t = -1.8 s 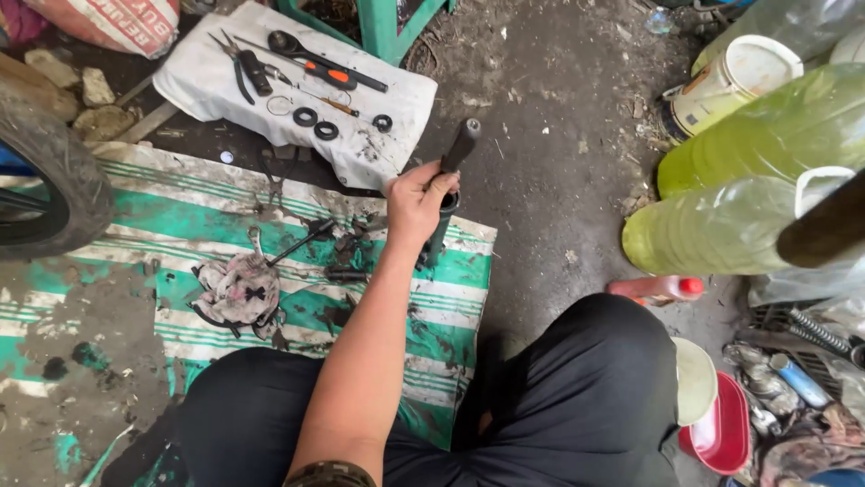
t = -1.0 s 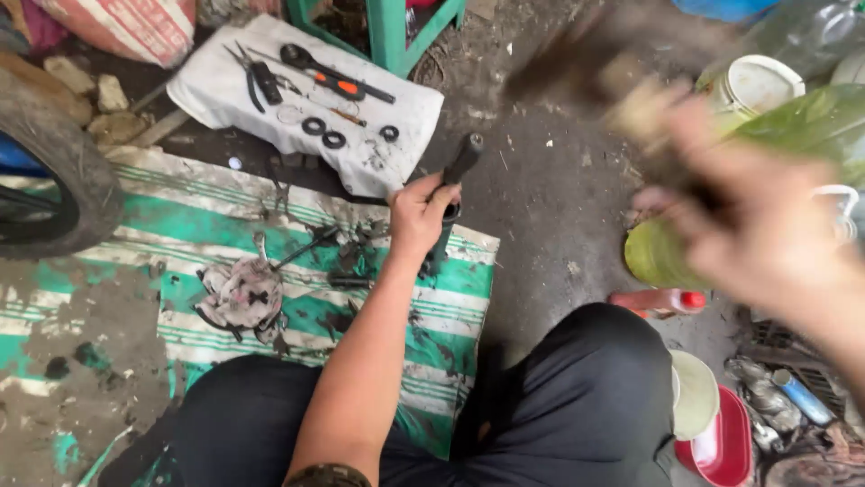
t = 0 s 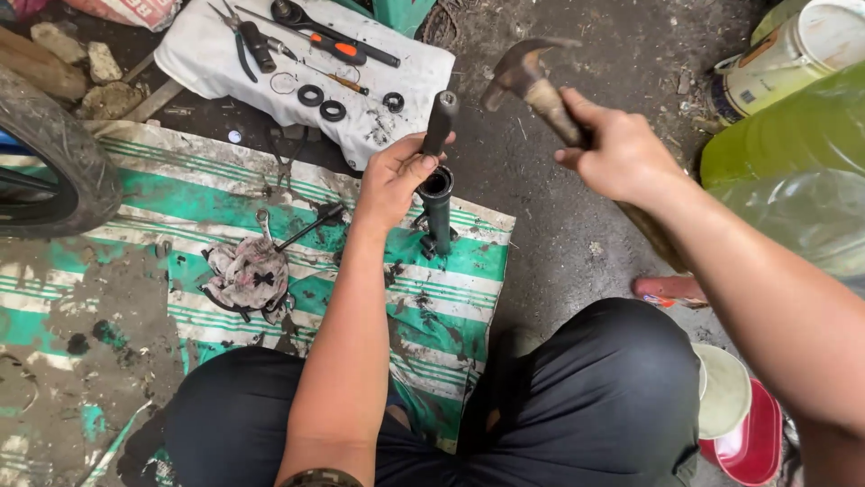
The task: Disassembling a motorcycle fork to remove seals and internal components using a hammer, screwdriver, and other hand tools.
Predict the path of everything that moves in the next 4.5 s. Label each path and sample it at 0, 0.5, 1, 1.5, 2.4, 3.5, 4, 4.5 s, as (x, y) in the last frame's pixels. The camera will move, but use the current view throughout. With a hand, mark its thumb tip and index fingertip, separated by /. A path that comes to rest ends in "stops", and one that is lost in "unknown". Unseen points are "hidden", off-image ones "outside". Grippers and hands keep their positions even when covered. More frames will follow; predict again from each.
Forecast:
black fork outer tube: (437, 214) (423, 204) (418, 183) (418, 202) (445, 180) (448, 301) stops
black-handled screwdriver: (435, 138) (401, 176) (409, 195) (429, 153) (450, 121) (446, 260) (442, 245) (434, 238)
wooden-handled claw hammer: (574, 135) (462, 101) (414, 76) stops
left hand: (435, 165)/(445, 140) (431, 181)/(424, 168) (436, 187)/(418, 194) (371, 161)/(435, 153) (461, 188)/(441, 178) (493, 321)/(457, 291) (469, 326)/(457, 312) (466, 324)/(456, 312)
right hand: (565, 159)/(570, 91) (450, 109)/(458, 98) (405, 81)/(416, 76) (433, 180)/(414, 113) (439, 89)/(439, 102) (419, 181)/(430, 219) (416, 177)/(423, 172) (417, 173)/(406, 190)

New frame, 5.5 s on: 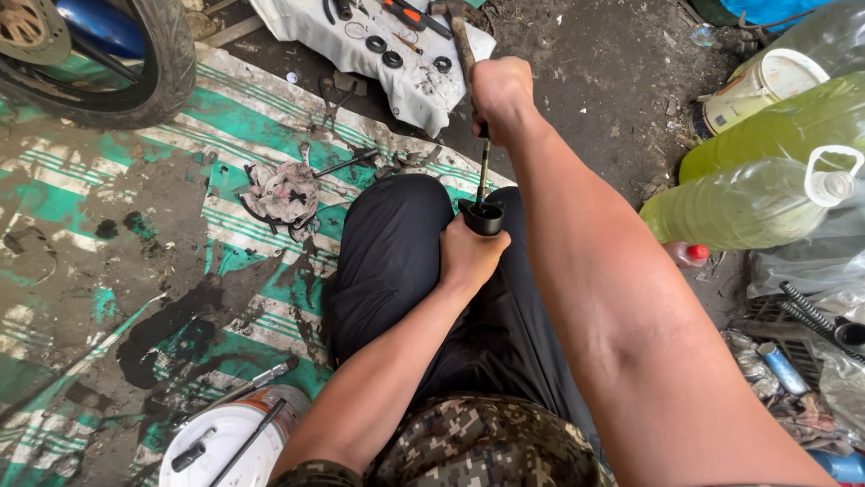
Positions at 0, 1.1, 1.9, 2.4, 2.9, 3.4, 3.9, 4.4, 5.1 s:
black fork outer tube: (482, 221) (490, 246) (484, 235) (478, 237) (478, 207) (469, 173) (487, 176) stops
black-handled screwdriver: (485, 133) (516, 162) (481, 154) (645, 73) (652, 55) (611, 83) (604, 99) (582, 89) (569, 95)
left hand: (500, 236)/(489, 232) (504, 254)/(490, 249) (503, 247)/(489, 239) (490, 247)/(482, 236) (487, 223)/(494, 188) (481, 177)/(485, 150) (492, 187)/(507, 156) (507, 187)/(511, 164) (512, 182)/(509, 156)
right hand: (493, 86)/(475, 97) (519, 83)/(519, 115) (469, 97)/(463, 110) outside/(717, 11) outside (647, 29)/(652, 36) (638, 67)/(643, 63) (601, 58)/(617, 51) (573, 84)/(589, 76)

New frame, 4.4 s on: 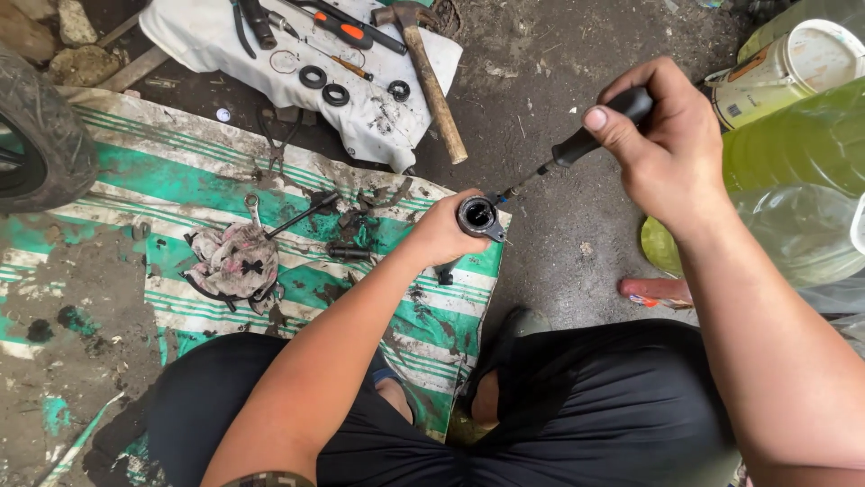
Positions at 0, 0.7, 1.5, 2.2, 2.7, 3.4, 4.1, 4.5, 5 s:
black fork outer tube: (466, 230) (467, 226) (481, 225) (471, 224) (476, 222) (470, 224) (459, 230) (455, 239) (440, 228)
black-handled screwdriver: (565, 156) (547, 169) (549, 181) (569, 161) (530, 178) (532, 183) (515, 185) (621, 80) (561, 178)
worn greasy fork seal: hidden hidden hidden hidden hidden hidden hidden (466, 213) (439, 186)
left hand: (483, 245)/(487, 214) (489, 236)/(485, 201) (494, 243)/(493, 211) (488, 241)/(488, 209) (491, 237)/(484, 201) (487, 238)/(482, 204) (480, 242)/(479, 205) (474, 249)/(473, 207) (461, 216)/(454, 200)
right hand: (590, 115)/(611, 106) (553, 154)/(574, 144) (563, 153)/(578, 149) (594, 117)/(598, 132) (544, 143)/(557, 140) (549, 148)/(565, 143) (536, 146)/(539, 160) (649, 90)/(639, 96) (589, 197)/(561, 175)

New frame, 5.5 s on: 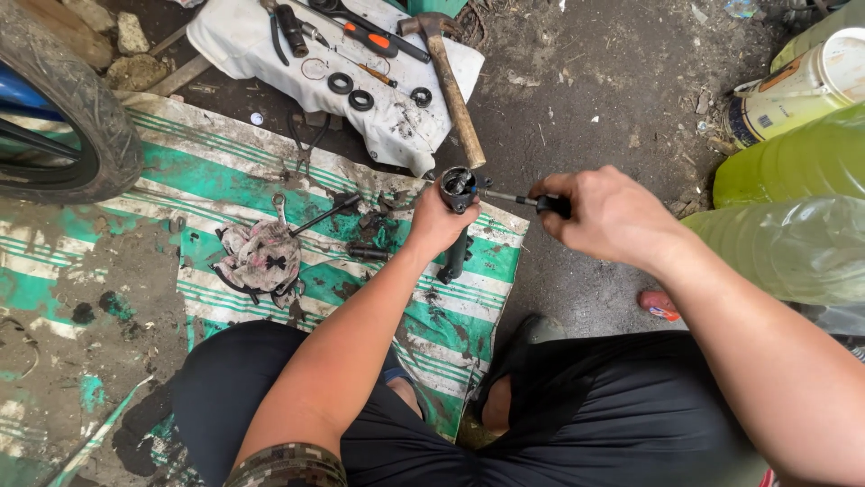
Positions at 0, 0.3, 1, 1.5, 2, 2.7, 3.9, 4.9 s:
black fork outer tube: (458, 225) (453, 222) (455, 218) (455, 222) (451, 225) (464, 229) (483, 224) (498, 172)
black-handled screwdriver: (538, 203) (515, 212) (527, 203) (516, 215) (495, 226) (536, 135) (445, 66) (416, 28)
worn greasy fork seal: (459, 183) (447, 176) (455, 184) (456, 188) (446, 183) (490, 85) (394, 95) (394, 95)
left hand: (486, 208)/(471, 191) (471, 200)/(461, 189) (479, 202)/(462, 189) (481, 209)/(471, 193) (475, 204)/(462, 191) (489, 234)/(484, 207) (490, 248)/(497, 215) (512, 195)/(506, 143)
right hand: (551, 217)/(536, 209) (525, 227)/(515, 216) (537, 210)/(534, 209) (527, 226)/(526, 223) (494, 241)/(495, 226) (532, 154)/(533, 150) (461, 93)/(455, 74) (575, 174)/(575, 141)

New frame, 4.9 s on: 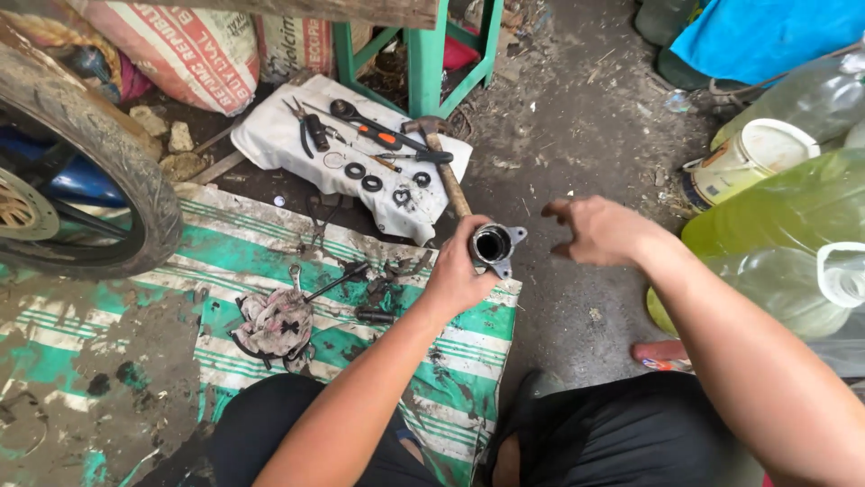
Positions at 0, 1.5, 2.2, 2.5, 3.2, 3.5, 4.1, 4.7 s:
black fork outer tube: (487, 252) (488, 274) (478, 281) (480, 285) (482, 296) (474, 292) (480, 286) (346, 240)
left hand: (501, 270)/(491, 228) (531, 292)/(473, 260) (518, 294)/(478, 257) (520, 301)/(479, 259) (523, 322)/(488, 264) (515, 315)/(483, 262) (522, 301)/(483, 256) (379, 228)/(361, 220)
right hand: (551, 250)/(547, 223) (461, 314)/(466, 296) (454, 327)/(462, 320) (458, 321)/(467, 319) (487, 307)/(485, 292) (499, 314)/(494, 297) (464, 344)/(451, 307) (469, 249)/(464, 233)

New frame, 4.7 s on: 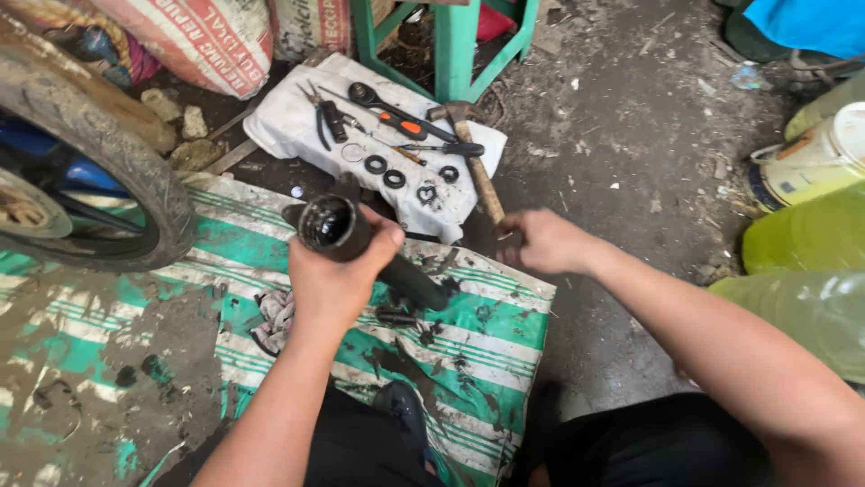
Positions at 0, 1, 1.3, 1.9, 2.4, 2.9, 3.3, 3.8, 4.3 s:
black fork outer tube: (370, 252) (325, 249) (323, 267) (323, 298) (294, 278) (321, 290) (298, 286) (302, 294) (281, 239)
black-handled screwdriver: (445, 149) (516, 190) (539, 310) (552, 306) (550, 306) (546, 312) (549, 315) (539, 312) (473, 168)
left hand: (406, 238)/(386, 230) (372, 248)/(362, 251) (374, 265)/(360, 261) (366, 278)/(335, 261) (341, 264)/(323, 260) (351, 270)/(332, 260) (344, 271)/(316, 262) (338, 267)/(306, 258) (295, 209)/(282, 212)
right hand: (503, 252)/(499, 234) (550, 185)/(555, 185) (590, 275)/(593, 274) (588, 277)/(588, 272) (587, 278)/(588, 274) (582, 282)/(585, 279) (580, 284)/(584, 280) (569, 285)/(571, 276) (490, 181)/(493, 174)

